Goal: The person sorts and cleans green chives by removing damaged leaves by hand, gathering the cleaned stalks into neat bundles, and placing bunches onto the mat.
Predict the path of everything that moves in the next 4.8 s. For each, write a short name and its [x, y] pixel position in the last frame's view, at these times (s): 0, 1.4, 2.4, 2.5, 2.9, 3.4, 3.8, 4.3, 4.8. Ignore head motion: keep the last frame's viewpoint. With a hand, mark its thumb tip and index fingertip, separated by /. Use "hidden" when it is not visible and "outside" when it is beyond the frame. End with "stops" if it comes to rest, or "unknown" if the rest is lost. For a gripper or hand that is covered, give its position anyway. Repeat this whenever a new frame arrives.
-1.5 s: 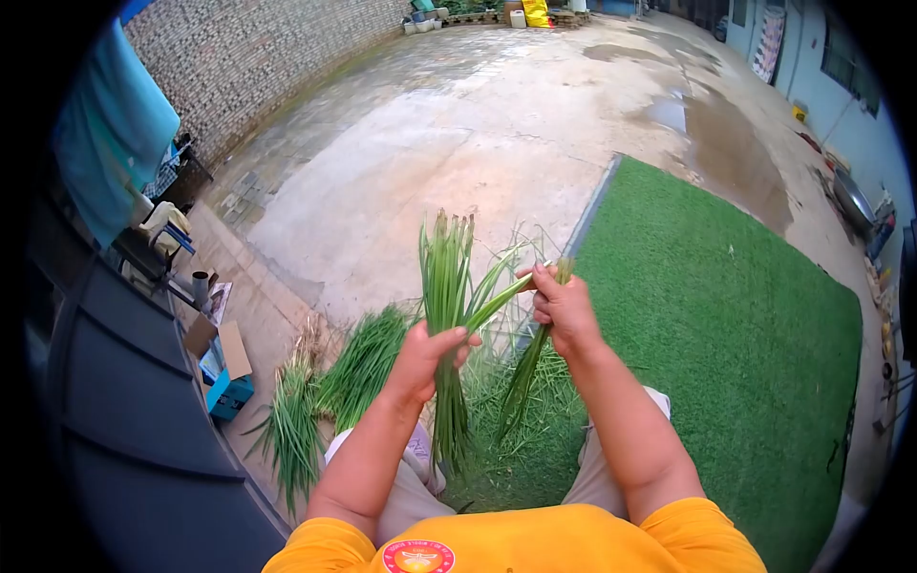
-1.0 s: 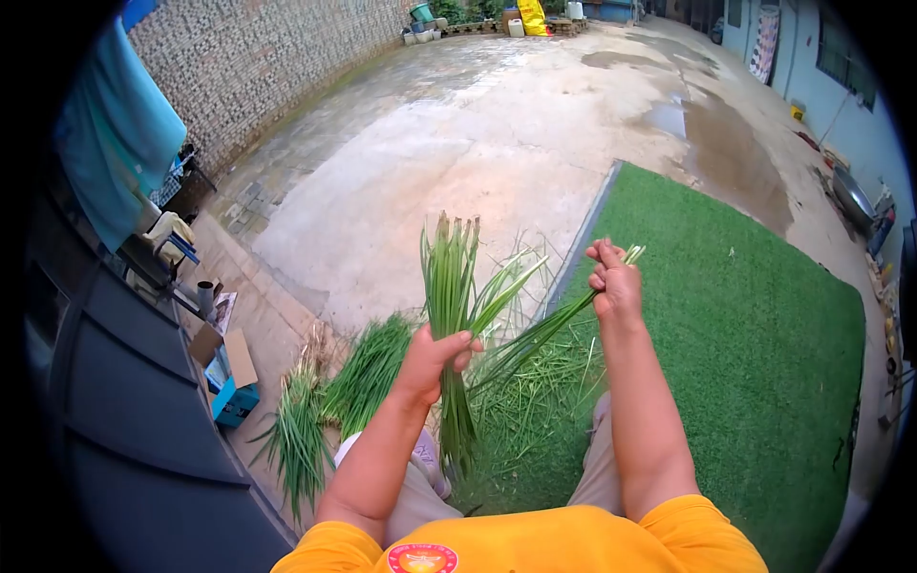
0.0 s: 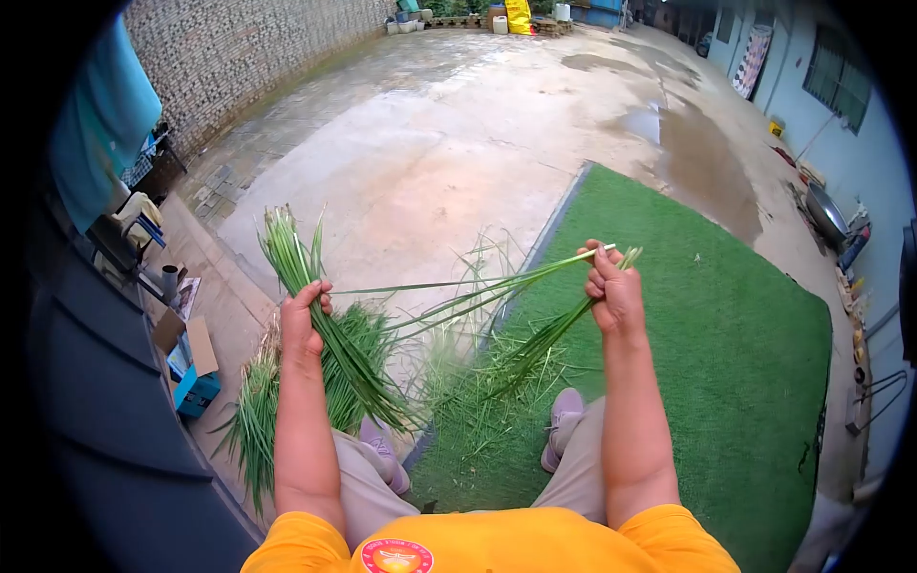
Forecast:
large bunch of green chives: [315, 312] [416, 334] [422, 338] stops
small bunch of green chives: [563, 322] [487, 353] [493, 364] [492, 363] [489, 371] [487, 372] [488, 373] [491, 374] [499, 371]
left hand: [316, 283]/[319, 282] [442, 336]/[438, 319] [442, 352]/[452, 323] [443, 351]/[451, 322] [439, 349]/[444, 331] [441, 361]/[446, 333] [435, 361]/[445, 331] [438, 355]/[446, 329] [437, 351]/[447, 325]
right hand: [599, 246]/[589, 245] [456, 321]/[461, 324] [462, 324]/[468, 326] [461, 325]/[464, 323] [459, 343]/[455, 327] [459, 341]/[454, 322] [460, 341]/[457, 325] [464, 335]/[459, 321] [483, 299]/[477, 305]

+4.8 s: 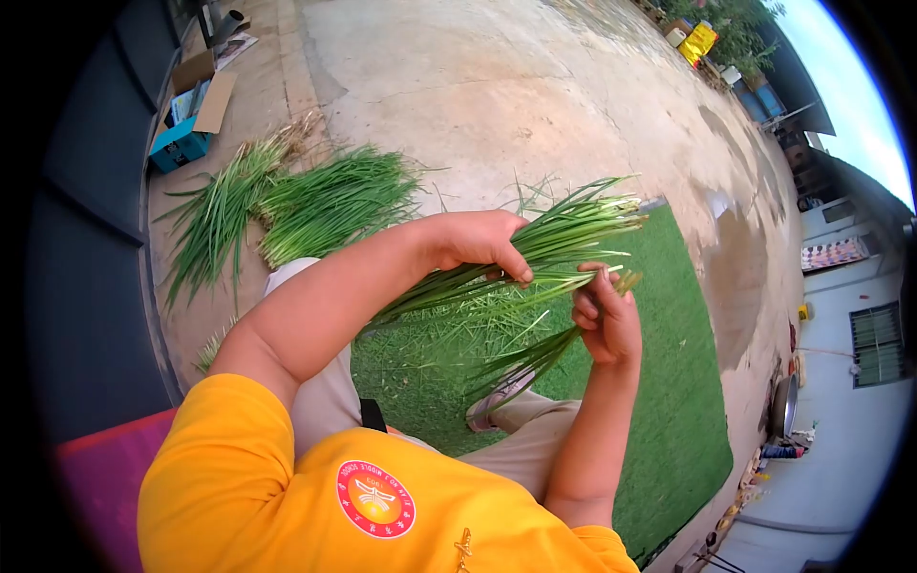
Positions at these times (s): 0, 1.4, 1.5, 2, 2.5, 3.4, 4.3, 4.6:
large bunch of green chives: [509, 258] [515, 226] [521, 223] [501, 196] [495, 202] [432, 157] [519, 249] [520, 248]
small bunch of green chives: [562, 341] [592, 313] [593, 310] [603, 304] [598, 299] [634, 327] [594, 333] [606, 336]
left hand: [527, 283]/[543, 262] [534, 238]/[530, 234] [537, 242]/[532, 235] [513, 220]/[514, 207] [515, 217]/[511, 213] [459, 149]/[459, 144] [547, 262]/[544, 256] [543, 272]/[547, 258]
right hand: [600, 270]/[586, 268] [626, 262]/[623, 264] [625, 262]/[623, 263] [654, 258]/[636, 258] [659, 265]/[646, 265] [693, 295]/[685, 284] [628, 291]/[618, 281] [653, 299]/[645, 289]

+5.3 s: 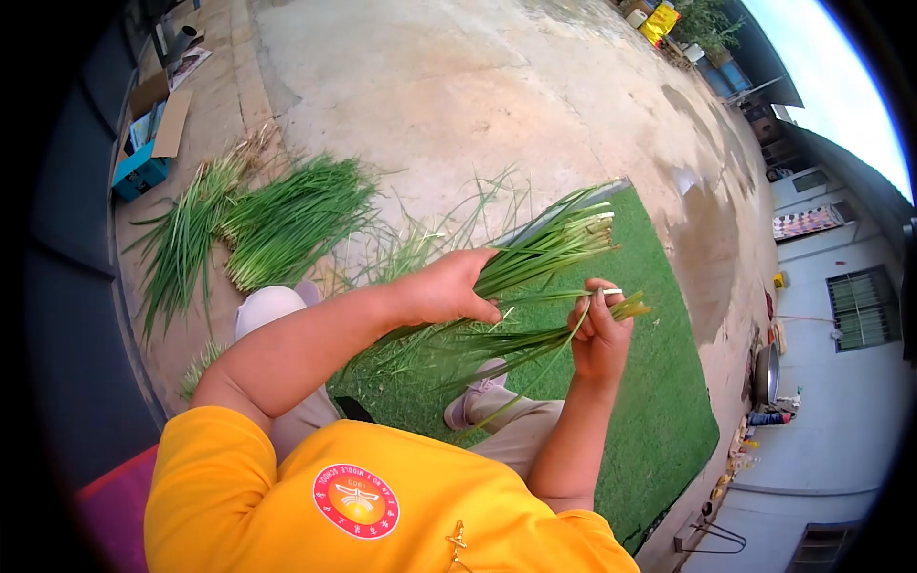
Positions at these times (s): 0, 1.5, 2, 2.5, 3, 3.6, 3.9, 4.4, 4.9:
large bunch of green chives: [487, 281] [466, 250] [487, 280] [459, 249] [458, 257] [467, 268] [470, 265] [462, 244] [451, 223]
small bunch of green chives: [562, 334] [559, 341] [559, 338] [513, 325] [569, 322] [548, 337] [553, 327] [550, 330] [569, 326]
left hand: [503, 322]/[516, 282] [487, 279]/[494, 258] [505, 317]/[515, 286] [488, 259]/[487, 243] [475, 277]/[485, 262] [487, 265]/[490, 259] [494, 276]/[489, 263] [482, 278]/[477, 253] [476, 258]/[470, 229]
right hand: [599, 293]/[590, 282] [598, 288]/[589, 280] [582, 287]/[573, 283] [526, 312]/[531, 309] [611, 270]/[599, 267] [574, 277]/[572, 280] [597, 273]/[591, 276] [573, 267]/[566, 268] [627, 271]/[605, 273]

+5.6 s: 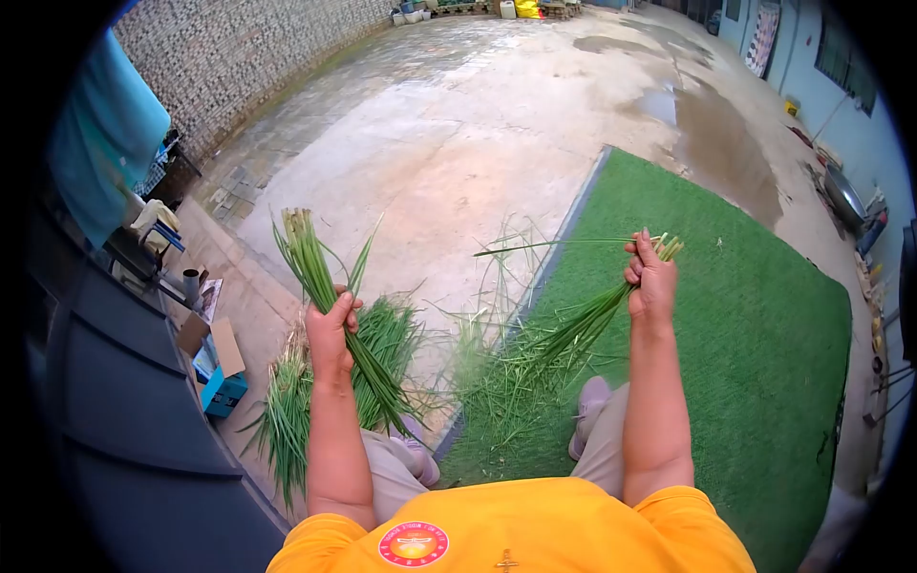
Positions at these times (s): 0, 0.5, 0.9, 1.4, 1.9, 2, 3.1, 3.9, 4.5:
large bunch of green chives: [332, 312] [386, 323] [421, 328] [359, 326] [472, 341] [474, 342] [457, 339] [401, 326] [432, 333]
small bunch of green chives: [599, 308] [572, 323] [553, 317] [606, 295] [536, 344] [538, 339] [541, 331] [582, 318] [553, 332]
left hand: [347, 293]/[342, 289] [405, 309]/[401, 303] [443, 328]/[439, 322] [367, 296]/[364, 293] [491, 358]/[486, 345] [495, 361]/[492, 347] [475, 343]/[472, 329] [418, 325]/[412, 316] [450, 335]/[448, 327]
right hand: [642, 231]/[636, 239] [552, 266]/[556, 257] [580, 244]/[568, 247] [681, 246]/[668, 245] [516, 284]/[519, 289] [513, 290]/[521, 293] [572, 269]/[571, 268] [598, 241]/[596, 251] [574, 248]/[564, 255]

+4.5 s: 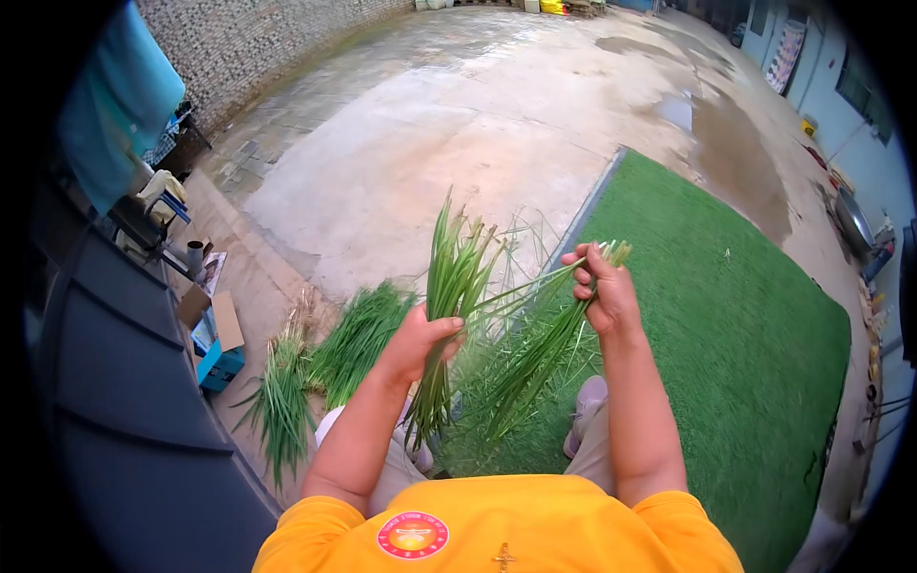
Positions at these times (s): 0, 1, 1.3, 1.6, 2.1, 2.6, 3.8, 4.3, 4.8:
large bunch of green chives: [443, 318] [471, 332] [449, 317] [433, 313] [404, 304] [417, 299] [450, 328] [455, 322] [451, 316]
small bunch of green chives: [565, 327] [544, 339] [539, 349] [536, 350] [547, 347] [528, 341] [535, 349] [524, 350] [533, 354]
left hand: [461, 322]/[460, 313] [486, 334]/[492, 334] [463, 319]/[474, 312] [447, 304]/[452, 303] [417, 289]/[421, 286] [446, 291]/[440, 285] [474, 330]/[475, 314] [479, 327]/[479, 316] [482, 325]/[469, 309]
right hand: [592, 244]/[581, 250] [524, 279]/[526, 283] [521, 290]/[518, 291] [513, 308]/[509, 299] [520, 306]/[523, 302] [524, 286]/[530, 283] [498, 320]/[498, 319] [495, 316]/[495, 311] [493, 324]/[498, 319]

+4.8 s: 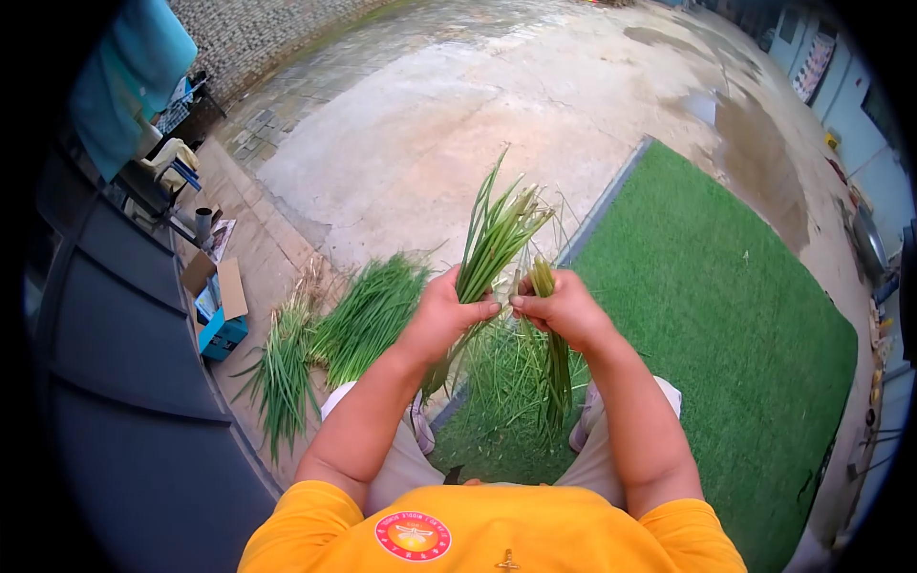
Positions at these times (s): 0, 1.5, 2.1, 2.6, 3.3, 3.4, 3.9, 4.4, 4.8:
large bunch of green chives: [468, 294] [489, 294] [478, 303] [472, 311] [442, 279] [413, 273] [418, 272] [491, 291] [482, 303]
small bunch of green chives: [555, 341] [544, 332] [545, 334] [549, 339] [557, 312] [582, 304] [619, 312] [558, 331] [571, 307]
left hand: [502, 305]/[489, 288] [525, 309]/[517, 286] [509, 314]/[507, 287] [497, 324]/[506, 300] [466, 283]/[464, 267] [434, 262]/[431, 252] [437, 246]/[434, 246] [525, 292]/[516, 284] [510, 309]/[507, 302]
right hand: [513, 305]/[519, 300] [530, 274]/[530, 272] [515, 298]/[510, 284] [517, 314]/[513, 300] [564, 244]/[565, 245] [608, 226]/[607, 229] [651, 238]/[649, 241] [539, 279]/[542, 279] [538, 305]/[535, 299]

